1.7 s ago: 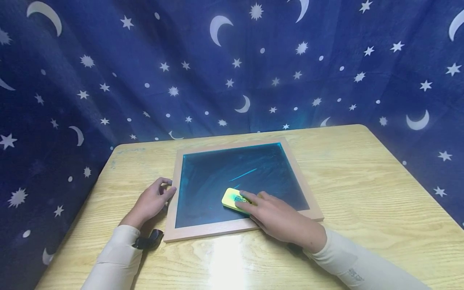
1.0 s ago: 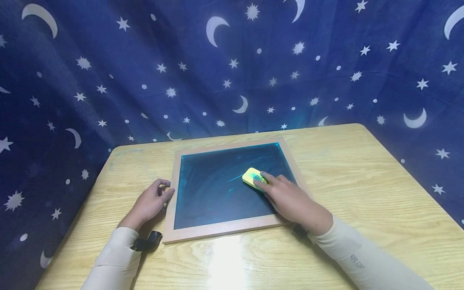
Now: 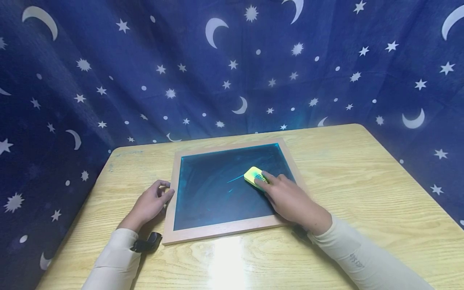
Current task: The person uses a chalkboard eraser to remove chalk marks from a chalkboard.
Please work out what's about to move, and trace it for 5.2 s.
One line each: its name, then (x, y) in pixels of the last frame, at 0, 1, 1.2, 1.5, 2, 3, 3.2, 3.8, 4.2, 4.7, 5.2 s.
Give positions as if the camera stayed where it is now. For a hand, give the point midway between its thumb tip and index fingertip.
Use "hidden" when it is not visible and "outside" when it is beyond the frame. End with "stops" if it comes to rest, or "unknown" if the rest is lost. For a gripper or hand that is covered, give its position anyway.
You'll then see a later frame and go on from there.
yellow chalkboard eraser: (257, 178) (236, 199) (235, 199) (235, 199) (242, 192) (271, 168) (270, 167) (259, 172) (242, 184) (225, 201) (226, 198)
right hand: (262, 188) (241, 210) (241, 212) (241, 212) (249, 203) (276, 176) (276, 176) (264, 180) (247, 194) (230, 211) (232, 208)

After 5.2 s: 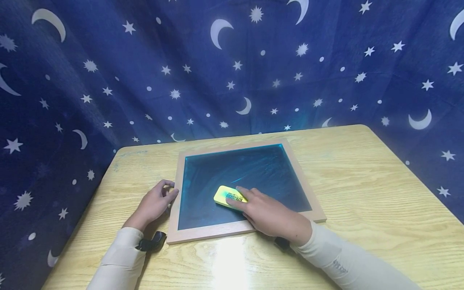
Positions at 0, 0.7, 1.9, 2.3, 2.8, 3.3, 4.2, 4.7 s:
yellow chalkboard eraser: (231, 198) (256, 175) (243, 184) (230, 199) (231, 198) (246, 182) (256, 175) (264, 169)
right hand: (236, 208) (260, 184) (249, 193) (238, 209) (238, 207) (252, 191) (260, 184) (269, 178)

